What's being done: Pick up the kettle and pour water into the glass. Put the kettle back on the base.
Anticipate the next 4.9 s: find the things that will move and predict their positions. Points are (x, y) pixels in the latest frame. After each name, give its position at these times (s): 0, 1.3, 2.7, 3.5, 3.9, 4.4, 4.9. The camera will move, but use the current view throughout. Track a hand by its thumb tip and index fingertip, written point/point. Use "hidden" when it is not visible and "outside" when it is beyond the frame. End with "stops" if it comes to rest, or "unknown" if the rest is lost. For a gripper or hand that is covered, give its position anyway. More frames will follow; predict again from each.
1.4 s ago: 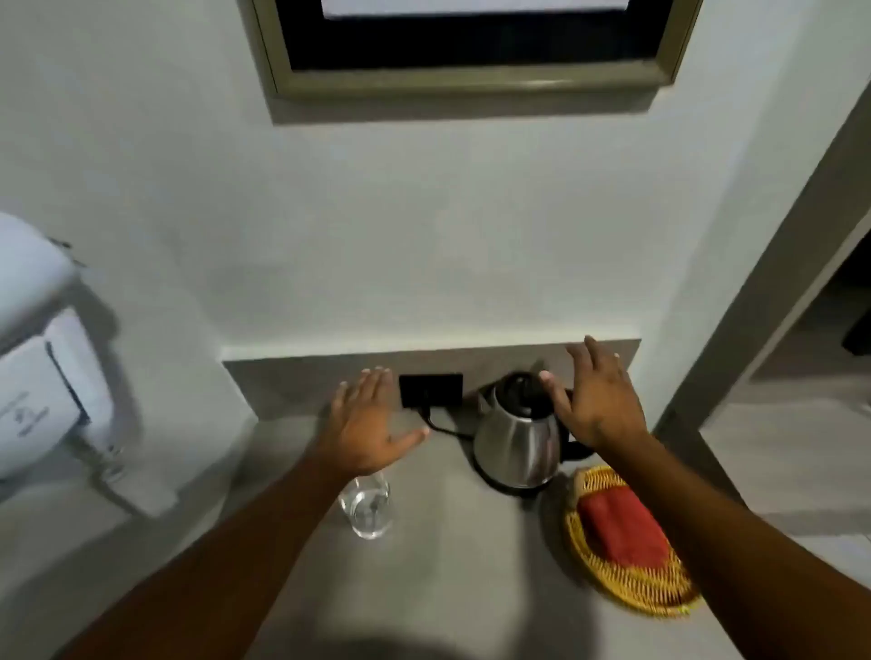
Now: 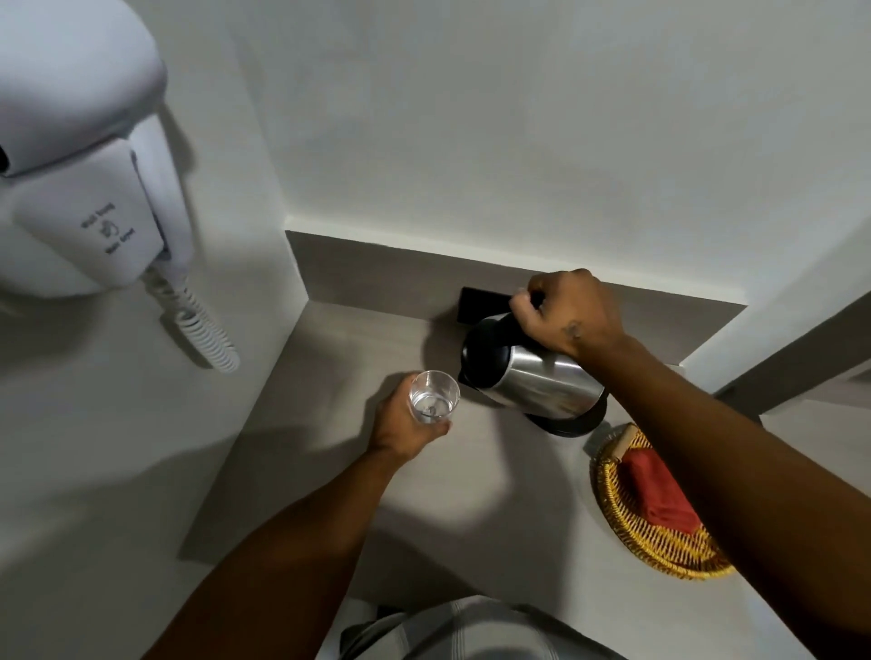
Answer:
stainless steel electric kettle: (531, 370) (513, 319) (517, 327) (566, 369) (579, 361) (578, 374) (580, 374)
red cloth: (660, 490) (660, 490) (660, 490) (660, 490) (660, 490) (660, 490) (652, 469)
left hand: (452, 430)/(425, 382) (452, 429)/(426, 381) (452, 429)/(426, 383) (448, 431)/(425, 382) (452, 431)/(429, 383) (448, 431)/(424, 383) (459, 446)/(429, 388)
right hand: (525, 290)/(534, 315) (453, 278)/(486, 287) (463, 280)/(493, 289) (654, 337)/(637, 348) (675, 340)/(660, 352) (671, 346)/(652, 363) (618, 480)/(653, 454)

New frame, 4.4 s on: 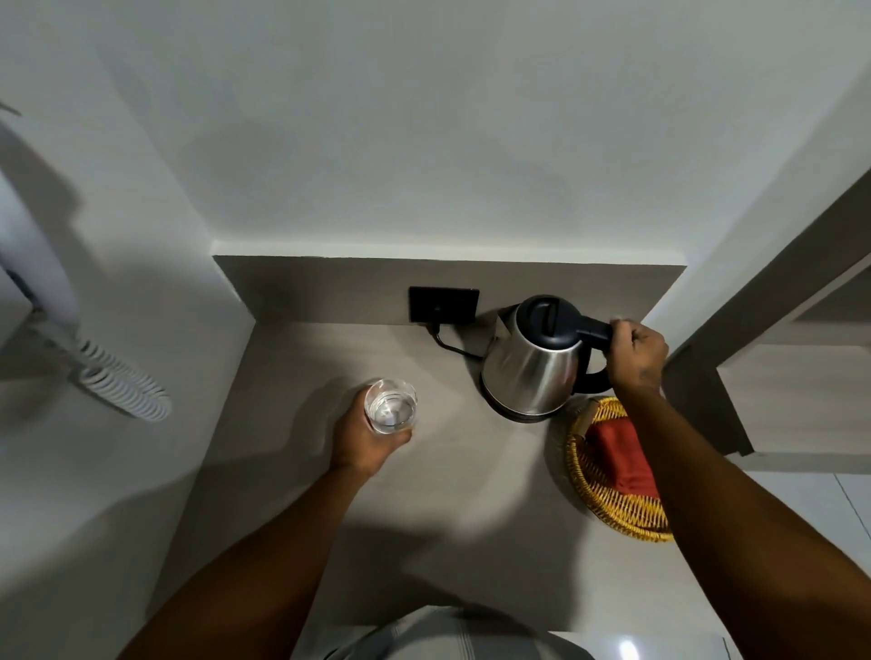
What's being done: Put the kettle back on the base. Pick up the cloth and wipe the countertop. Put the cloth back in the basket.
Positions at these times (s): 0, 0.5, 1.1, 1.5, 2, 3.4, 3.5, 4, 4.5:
clear drinking glass: (391, 407) (392, 410) (393, 405) (393, 400) (358, 373) (395, 399) (395, 398) (397, 405) (397, 405)
red cloth: (623, 455) (618, 443) (636, 427) (492, 467) (377, 445) (468, 457) (469, 457) (540, 442) (614, 439)
left hand: (414, 437)/(384, 391) (426, 451)/(388, 397) (422, 434)/(388, 396) (420, 426)/(388, 386) (383, 400)/(349, 361) (419, 422)/(388, 385) (419, 423)/(388, 386) (409, 455)/(368, 410) (406, 458)/(367, 413)
right hand: (618, 319)/(602, 339) (587, 458)/(619, 426) (629, 462)/(637, 414) (466, 498)/(477, 456) (346, 487)/(350, 441) (464, 498)/(454, 459) (466, 502)/(453, 460) (534, 479)/(539, 430) (588, 451)/(609, 427)

